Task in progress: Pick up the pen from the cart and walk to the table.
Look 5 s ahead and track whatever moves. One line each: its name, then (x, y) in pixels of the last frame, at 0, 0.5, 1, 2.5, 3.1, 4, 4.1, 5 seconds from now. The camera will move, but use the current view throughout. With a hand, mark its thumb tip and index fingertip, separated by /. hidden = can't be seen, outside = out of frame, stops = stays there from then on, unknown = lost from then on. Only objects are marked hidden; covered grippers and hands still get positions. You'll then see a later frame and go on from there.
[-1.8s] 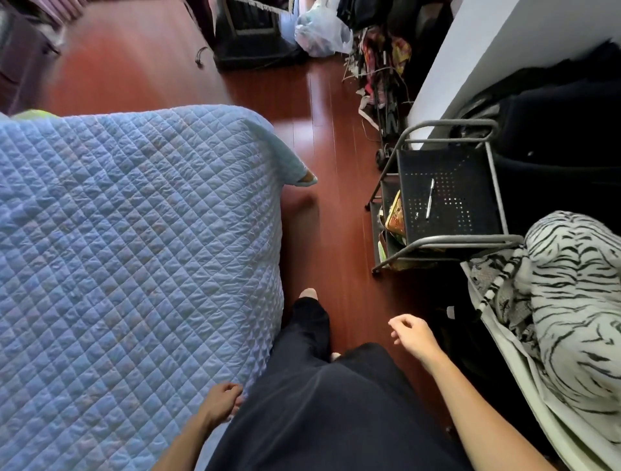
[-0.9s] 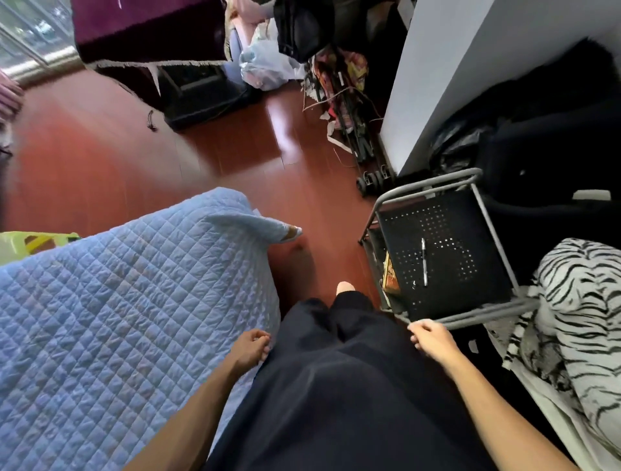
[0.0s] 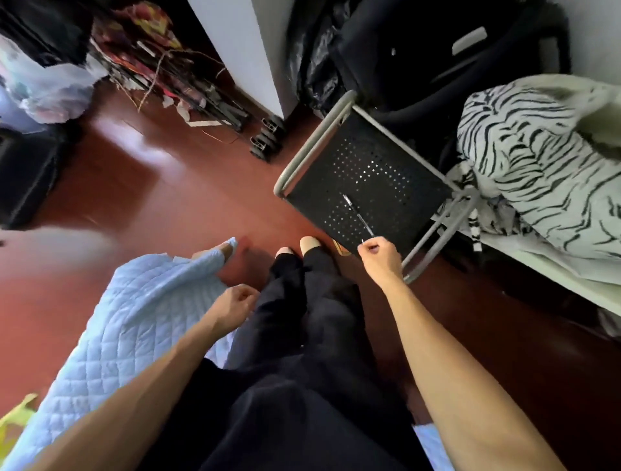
clear pen barrel with black grip: (360, 218) (362, 213) (357, 213) (192, 194) (125, 136) outside outside outside
clear pen cap with clip: (347, 200) (348, 200) (349, 202) (174, 188) (109, 132) outside outside outside
left hand: (250, 300)/(257, 310) (278, 276)/(282, 281) (264, 262)/(267, 269) (155, 381)/(153, 390) outside outside outside outside
right hand: (363, 249)/(362, 250) (352, 214)/(363, 208) (352, 215)/(359, 212) (188, 200)/(191, 197) (119, 144)/(128, 143) outside outside outside

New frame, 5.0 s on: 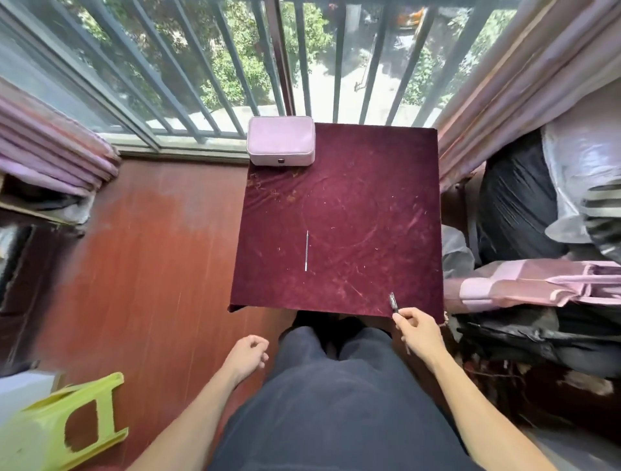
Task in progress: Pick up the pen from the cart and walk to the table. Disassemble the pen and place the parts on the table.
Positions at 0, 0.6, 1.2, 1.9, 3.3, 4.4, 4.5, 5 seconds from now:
clear pen barrel with black grip: (401, 324) (370, 307) (352, 263) (348, 249) (344, 254) (340, 248) stops
clear pen cap with clip: (393, 302) (370, 284) (353, 244) (352, 236) (350, 243) (364, 209) stops
left hand: (261, 347)/(267, 351) (287, 327)/(292, 331) (303, 294)/(309, 295) (348, 251)/(350, 249) (342, 252)/(347, 257) (338, 251)/(344, 247) stops
right hand: (394, 319)/(395, 319) (366, 298)/(369, 303) (348, 253)/(354, 259) (348, 250)/(347, 253) (349, 246)/(344, 247) (364, 207)/(363, 209) (364, 208)/(363, 209) (370, 204)/(369, 206)

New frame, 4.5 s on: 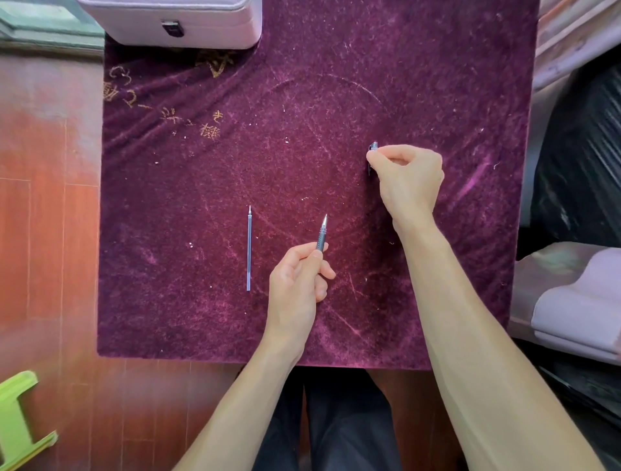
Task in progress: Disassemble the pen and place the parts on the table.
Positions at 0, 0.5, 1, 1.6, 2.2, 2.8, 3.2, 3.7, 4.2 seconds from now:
clear pen barrel with black grip: (319, 249) (322, 247) (324, 259) (320, 261) (327, 264) stops
small silver pen nose cone: (324, 222) (326, 221) (330, 236) (330, 246) (338, 247) stops
left hand: (316, 255)/(328, 246) (319, 254)/(332, 245) (322, 264)/(334, 262) (314, 264)/(325, 269) (320, 267)/(336, 273) (319, 269)/(335, 273) (321, 270)/(336, 273) (320, 269)/(333, 271) (320, 268)/(330, 268)
right hand: (373, 153)/(370, 154) (389, 146)/(385, 149) (338, 234)/(328, 241) (330, 236)/(329, 251) (334, 241)/(331, 253) (344, 243)/(335, 244) (345, 245)/(336, 246) (342, 243)/(331, 242) (338, 241)/(331, 244)

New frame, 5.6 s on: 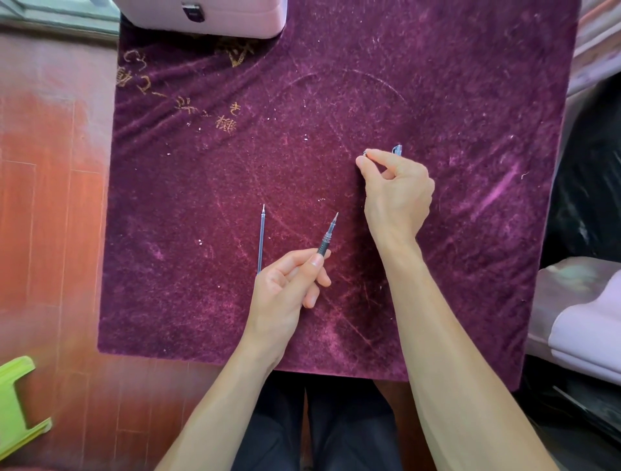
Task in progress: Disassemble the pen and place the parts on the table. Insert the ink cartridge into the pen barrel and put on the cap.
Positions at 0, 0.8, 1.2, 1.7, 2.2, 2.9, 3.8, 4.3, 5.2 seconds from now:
clear pen barrel with black grip: (321, 252) (327, 244) (320, 263) (314, 275) (317, 282) (315, 285) (315, 281) (315, 279) (227, 298)
thin ink cartridge: (334, 221) (340, 212) (331, 234) (322, 249) (333, 243) (390, 228) (413, 266) (409, 264) (394, 265)
left hand: (315, 257)/(329, 254) (321, 249)/(335, 249) (315, 268)/(329, 271) (307, 282)/(321, 283) (309, 290)/(324, 288) (310, 290)/(324, 290) (310, 290)/(326, 295) (309, 286)/(325, 287) (221, 303)/(240, 294)
right hand: (364, 151)/(367, 146) (384, 157)/(394, 149) (338, 241)/(328, 239) (326, 249)/(321, 250) (339, 232)/(334, 228) (401, 206)/(392, 201) (412, 246)/(415, 247) (408, 244)/(412, 246) (251, 213)/(270, 223)

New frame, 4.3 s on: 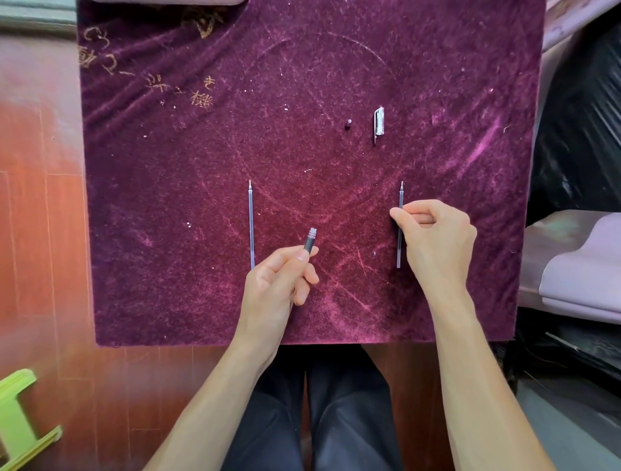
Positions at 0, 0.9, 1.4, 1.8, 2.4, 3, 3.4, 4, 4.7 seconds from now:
clear pen barrel with black grip: (309, 247) (221, 275) (223, 266) (285, 250) (315, 249) (318, 253) (317, 246) (319, 247) (304, 223)
thin ink cartridge: (400, 224) (385, 220) stops
thin ink cartridge: (251, 224) (250, 226) (248, 217) (329, 195) (365, 197) (340, 208) (328, 219) (326, 223) (309, 200)
left hand: (303, 255)/(319, 254) (216, 280)/(235, 270) (217, 274)/(237, 265) (278, 258)/(295, 258) (308, 256)/(321, 258) (311, 261)/(324, 263) (310, 253)/(322, 253) (310, 255)/(322, 254) (299, 233)/(312, 233)
right hand: (398, 207)/(402, 209) (237, 189)/(258, 198) (249, 182)/(251, 199) (355, 162)/(345, 169) (397, 170)/(384, 175) (356, 176)/(349, 180) (333, 213)/(327, 210) (334, 223)/(323, 224) (352, 122)/(355, 113)

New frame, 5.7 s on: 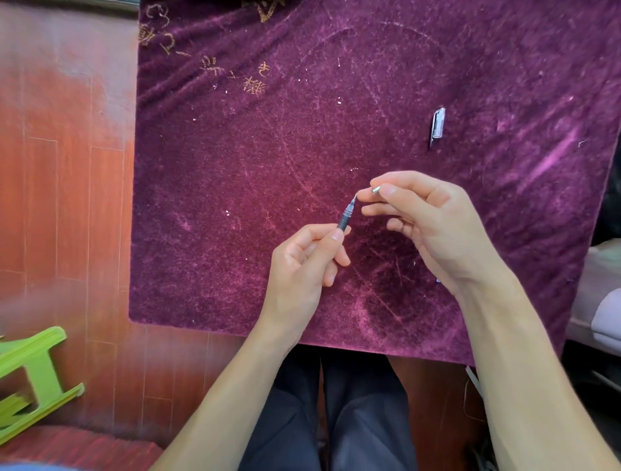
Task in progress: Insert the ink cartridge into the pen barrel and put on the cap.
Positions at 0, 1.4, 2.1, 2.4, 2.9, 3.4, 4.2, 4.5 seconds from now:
clear pen barrel with black grip: (342, 225) (355, 240) (357, 240) (359, 240) (361, 242) (364, 240) (360, 232) (358, 225)
small silver pen nose cone: (376, 190) (368, 221) (365, 225) (367, 223) (368, 226) (372, 223) (370, 215) (370, 207)
left hand: (334, 233)/(348, 233) (346, 247)/(358, 249) (350, 247)/(362, 248) (351, 248)/(363, 249) (355, 251)/(366, 256) (359, 248)/(370, 250) (356, 241)/(361, 240) (356, 235)/(359, 233)
right hand: (385, 185)/(371, 180) (372, 215)/(361, 219) (371, 216)/(360, 223) (374, 215)/(359, 216) (374, 218)/(362, 221) (372, 216)/(365, 222) (372, 208)/(366, 209) (376, 199)/(370, 199)

